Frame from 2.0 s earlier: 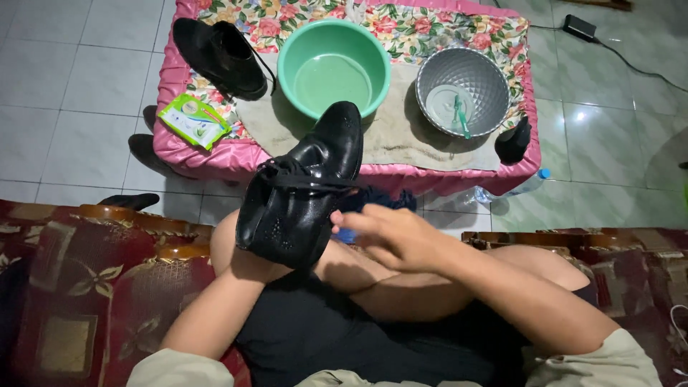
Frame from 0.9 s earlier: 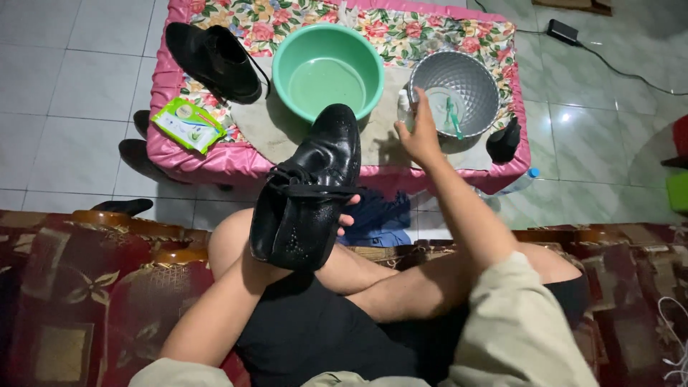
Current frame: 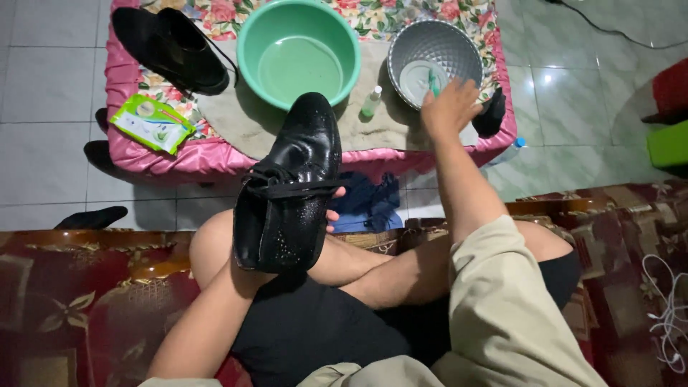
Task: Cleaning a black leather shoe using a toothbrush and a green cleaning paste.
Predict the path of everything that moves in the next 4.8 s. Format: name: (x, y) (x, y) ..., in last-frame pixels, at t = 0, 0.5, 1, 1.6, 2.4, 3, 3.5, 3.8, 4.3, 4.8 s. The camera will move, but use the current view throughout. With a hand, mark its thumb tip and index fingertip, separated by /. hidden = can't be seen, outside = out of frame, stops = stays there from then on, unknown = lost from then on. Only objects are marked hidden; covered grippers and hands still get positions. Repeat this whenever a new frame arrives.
black leather shoe: (290, 185) (304, 179) (308, 181) (286, 187) (314, 179) (326, 190) (331, 192) (332, 192) (339, 196) (332, 197)
green toothbrush: (434, 84) (457, 31) (357, 177) (365, 152) (348, 139) (359, 138) (369, 127) (370, 132) (384, 103) (386, 124)
left hand: (239, 212)/(286, 208) (248, 218)/(291, 210) (259, 221)/(299, 209) (268, 189)/(312, 174) (275, 180)/(324, 172) (310, 191)/(328, 167) (326, 195)/(327, 186) (335, 203)/(321, 198) (347, 210)/(323, 184) (319, 209)/(329, 174)
right hand: (433, 91)/(455, 80) (474, 57)/(474, 53) (374, 161)/(393, 172) (388, 147)/(408, 162) (364, 157)/(380, 172) (377, 151)/(403, 161) (391, 131)/(411, 151) (395, 130)/(415, 151) (406, 119)/(418, 136) (409, 130)/(431, 151)

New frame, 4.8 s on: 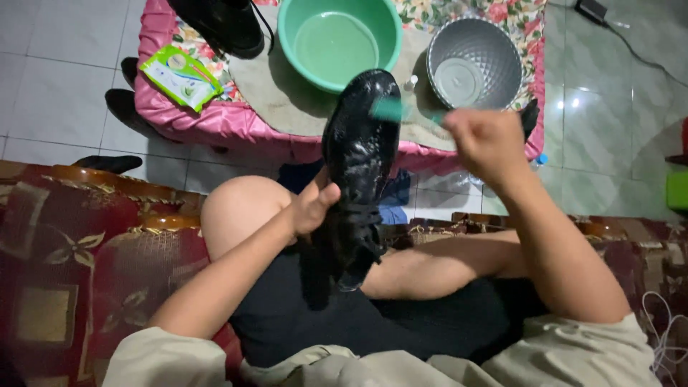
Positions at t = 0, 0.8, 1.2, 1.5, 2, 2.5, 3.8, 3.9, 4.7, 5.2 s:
black leather shoe: (357, 177) (331, 189) (320, 185) (307, 176) (307, 171) (315, 172) (309, 142) (307, 147) (310, 159) (318, 146)
green toothbrush: (419, 115) (421, 134) (423, 135) (392, 171) (388, 154) (368, 171) (374, 130) (356, 202) (373, 148) (348, 204)
left hand: (345, 186)/(356, 155) (325, 183)/(369, 177) (289, 181)/(327, 177) (289, 202)/(324, 198) (285, 211)/(319, 207) (285, 208)/(318, 203) (267, 211)/(302, 205) (267, 210)/(302, 204) (261, 191)/(301, 184) (240, 183)/(285, 175)
right hand: (444, 124)/(460, 148) (447, 127)/(466, 150) (443, 134)/(467, 158) (414, 150)/(433, 163) (407, 151)/(424, 151) (393, 156)/(412, 153) (392, 141)/(413, 153) (369, 189)/(400, 185) (391, 148)/(410, 158) (366, 194)/(389, 203)

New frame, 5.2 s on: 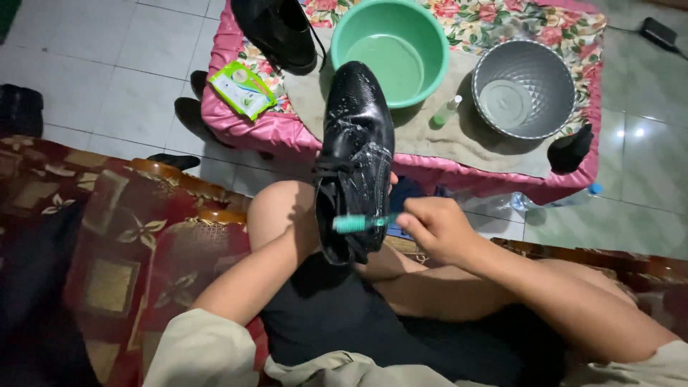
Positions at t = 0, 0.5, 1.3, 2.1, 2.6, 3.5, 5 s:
black leather shoe: (355, 163) (350, 159) (350, 215) outside (351, 346) (339, 312) (279, 336)
green toothbrush: (380, 221) (389, 209) (449, 208) (381, 375) (389, 386) outside outside
left hand: (280, 194)/(322, 189) (312, 161)/(363, 160) (335, 216)/(353, 192) outside/(323, 318) (313, 352)/(326, 300) (296, 334)/(297, 278) (257, 362)/(233, 299)
right hand: (398, 214)/(420, 224) (409, 200)/(434, 213) (476, 230)/(477, 210) outside outside outside outside

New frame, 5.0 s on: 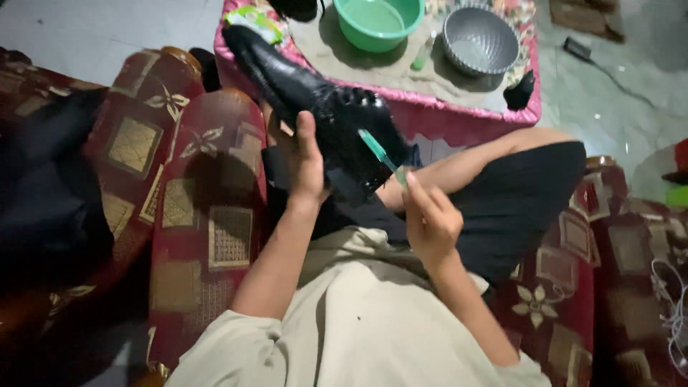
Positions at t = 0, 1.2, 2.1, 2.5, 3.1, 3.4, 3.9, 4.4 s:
black leather shoe: (323, 115) (332, 114) (296, 104) (279, 104) (298, 107) (307, 106) (298, 100) (299, 101)
green toothbrush: (389, 164) (388, 142) (363, 183) (368, 185) (394, 173) (376, 164) (367, 170) (360, 164)
left hand: (313, 106)/(280, 99) (301, 89)/(280, 72) (279, 101)/(252, 102) (253, 101)/(236, 103) (277, 108)/(254, 105) (304, 118)/(266, 98) (302, 104)/(251, 98) (309, 118)/(251, 110)
right hand: (411, 189)/(404, 171) (409, 166)/(407, 149) (387, 201)/(377, 187) (396, 198)/(386, 188) (424, 188)/(417, 169) (409, 180)/(401, 166) (397, 187)/(383, 178) (388, 182)/(386, 172)

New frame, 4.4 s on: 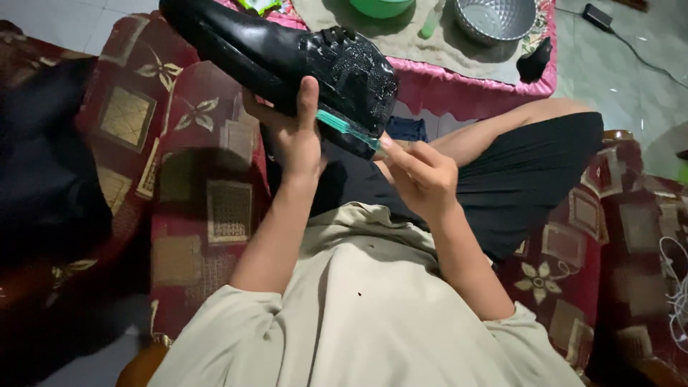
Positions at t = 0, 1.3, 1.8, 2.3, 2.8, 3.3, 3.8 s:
black leather shoe: (296, 68) (298, 76) (310, 84) (338, 92) (367, 105) (374, 113) (376, 114)
green toothbrush: (362, 137) (420, 127) (405, 157) (418, 137) (424, 151) (414, 171) (440, 145)
left hand: (306, 86)/(245, 79) (272, 74)/(282, 58) (279, 54)/(310, 50) (319, 70)/(351, 77) (338, 78)/(395, 93) (342, 89)/(401, 110) (345, 89)/(396, 110)
right hand: (391, 156)/(389, 144) (426, 156)/(437, 139) (410, 158)/(411, 143) (439, 143)/(447, 131) (443, 155)/(451, 146) (436, 170)/(450, 157) (455, 154)/(460, 143)

